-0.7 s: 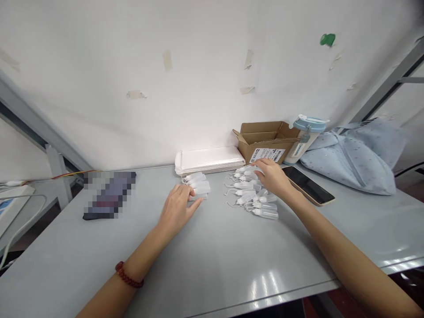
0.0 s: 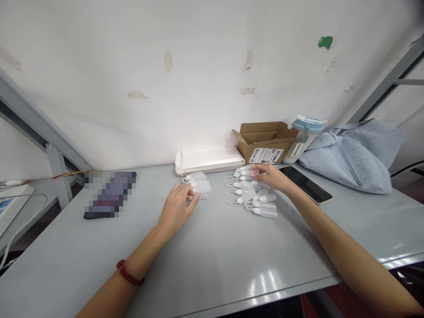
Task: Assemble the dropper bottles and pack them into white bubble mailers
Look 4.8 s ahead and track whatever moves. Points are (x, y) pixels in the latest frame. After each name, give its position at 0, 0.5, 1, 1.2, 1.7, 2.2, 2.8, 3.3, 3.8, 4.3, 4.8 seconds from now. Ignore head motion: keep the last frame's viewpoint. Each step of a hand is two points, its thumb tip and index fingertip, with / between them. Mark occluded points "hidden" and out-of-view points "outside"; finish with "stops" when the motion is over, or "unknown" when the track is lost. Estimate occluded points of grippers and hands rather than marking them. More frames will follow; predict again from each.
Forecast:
translucent dropper bottle: (252, 173) (227, 182) (224, 191) (224, 190) (224, 192) (223, 196) (222, 199) (220, 195) (195, 172) (198, 174) (198, 174)
translucent dropper bottle: hidden hidden hidden hidden hidden hidden hidden hidden (248, 177) (249, 179) (228, 180)
left hand: (198, 194)/(193, 198) (206, 194)/(208, 197) (206, 194)/(206, 201) (206, 194)/(206, 200) (206, 193)/(207, 201) (208, 197)/(206, 207) (209, 201)/(208, 210) (207, 196)/(206, 204) (183, 174)/(183, 177) (179, 178)/(179, 177) (204, 192)/(206, 188)
right hand: (253, 174)/(249, 172) (233, 182)/(228, 180) (228, 191)/(223, 191) (229, 190)/(223, 191) (228, 191)/(224, 194) (226, 196)/(223, 199) (223, 199)/(220, 200) (223, 197)/(220, 194) (251, 168)/(246, 161) (252, 170)/(246, 167) (234, 180)/(228, 177)

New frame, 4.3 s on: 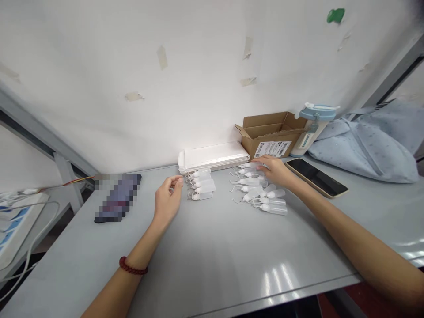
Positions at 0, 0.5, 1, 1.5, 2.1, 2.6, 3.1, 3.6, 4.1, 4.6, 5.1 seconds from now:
translucent dropper bottle: (254, 174) (232, 178) (226, 188) (224, 189) (222, 196) (220, 195) (217, 204) (209, 204) stops
left hand: (181, 178)/(182, 177) (207, 191)/(210, 187) (206, 190)/(207, 200) (208, 192)/(209, 201) (210, 195)/(210, 205) (205, 194)/(208, 202) (206, 205)/(205, 215) (197, 206)/(198, 210) (195, 204)/(196, 207) (193, 202)/(195, 205) (196, 200)/(196, 207)
right hand: (257, 164)/(250, 162) (238, 177)/(232, 174) (233, 187)/(226, 183) (233, 188)/(227, 186) (230, 196)/(224, 193) (229, 194)/(223, 192) (224, 206)/(219, 203) (223, 204)/(219, 201) (224, 206)/(215, 204) (245, 177)/(240, 177) (249, 182)/(248, 178)

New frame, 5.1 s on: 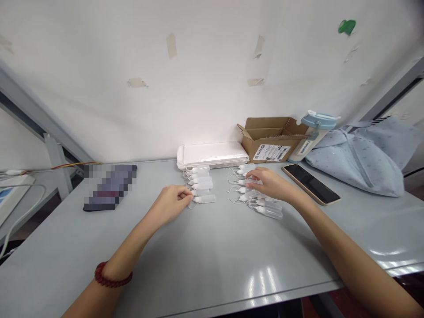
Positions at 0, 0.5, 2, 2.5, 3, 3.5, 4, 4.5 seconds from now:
translucent dropper bottle: (247, 182) (248, 183) (227, 193) (225, 195) (224, 196) (223, 200) (225, 196) (224, 195)
left hand: (194, 196)/(193, 204) (196, 194)/(191, 207) (209, 190)/(212, 200) (210, 190)/(213, 203) (211, 191)/(214, 203) (213, 197)/(214, 210) (209, 189)/(214, 203) (212, 196)/(211, 207)
right hand: (247, 183)/(246, 180) (246, 180)/(245, 177) (230, 188)/(223, 193) (229, 191)/(222, 196) (228, 191)/(222, 191) (226, 197)/(221, 199) (227, 194)/(222, 195) (227, 193)/(223, 196)

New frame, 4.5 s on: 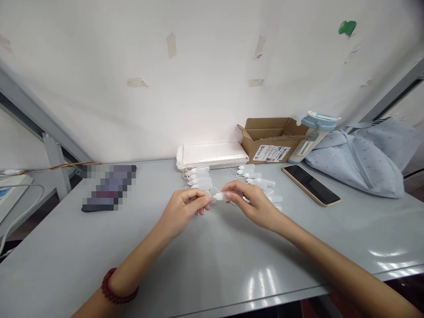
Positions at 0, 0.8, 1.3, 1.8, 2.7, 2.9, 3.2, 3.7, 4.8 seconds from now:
translucent dropper bottle: (224, 196) (213, 195) (206, 194) stops
left hand: (211, 197)/(210, 208) (205, 192)/(202, 205) (195, 192)/(195, 201) (194, 193)/(191, 202) (192, 191)/(187, 199) (192, 193)/(188, 202) (191, 191)/(187, 200) (205, 208)/(195, 213) (204, 205)/(197, 217)
right hand: (227, 194)/(222, 196) (224, 199)/(222, 192) (222, 199)/(217, 196) (218, 213)/(210, 209) (217, 216)/(211, 209) (218, 212)/(212, 206) (220, 209)/(213, 203) (218, 207)/(212, 205) (248, 185)/(242, 186)

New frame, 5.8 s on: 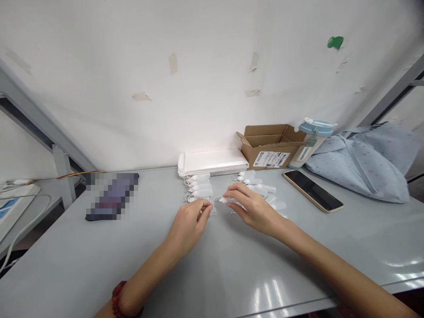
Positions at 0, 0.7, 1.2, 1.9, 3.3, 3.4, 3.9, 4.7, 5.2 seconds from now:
translucent dropper bottle: (230, 201) (228, 204) (228, 204) (226, 209) (216, 196) (213, 193) (200, 180) (204, 181) (204, 181)
translucent dropper bottle: hidden hidden hidden hidden hidden hidden hidden (259, 192) (243, 194)
left hand: (210, 207)/(213, 213) (214, 202)/(212, 212) (214, 203)/(212, 213) (215, 208)/(213, 217) (201, 197)/(203, 199) (199, 193)/(201, 196) (184, 184)/(186, 181) (193, 196)/(199, 192) (203, 201)/(207, 198)
right hand: (231, 202)/(223, 200) (231, 204)/(221, 202) (231, 205)/(221, 204) (235, 209)/(221, 212) (227, 199)/(221, 193) (223, 195)/(218, 189) (211, 181)/(210, 179) (251, 197)/(251, 199) (242, 198)/(239, 194)

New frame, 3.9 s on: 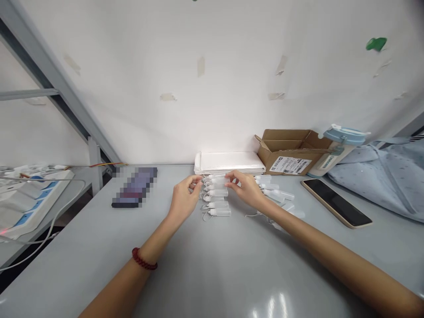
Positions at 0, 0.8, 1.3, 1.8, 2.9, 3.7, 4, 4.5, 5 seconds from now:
translucent dropper bottle: hidden (277, 198) (259, 198) (249, 205) (247, 208) (247, 211) (246, 208) (245, 210) (227, 192)
left hand: (202, 183)/(203, 179) (210, 194)/(215, 192) (220, 200)/(223, 198) (232, 207)/(236, 213) (232, 200)/(231, 215) (236, 207)/(235, 221) (231, 197)/(234, 210) (235, 205)/(231, 218) (217, 189)/(214, 199)
right hand: (227, 182)/(226, 180) (268, 202)/(267, 204) (259, 202)/(255, 198) (253, 206)/(246, 204) (251, 209)/(242, 207) (252, 214)/(242, 209) (252, 212)/(242, 207) (250, 215)/(243, 207) (241, 193)/(236, 191)

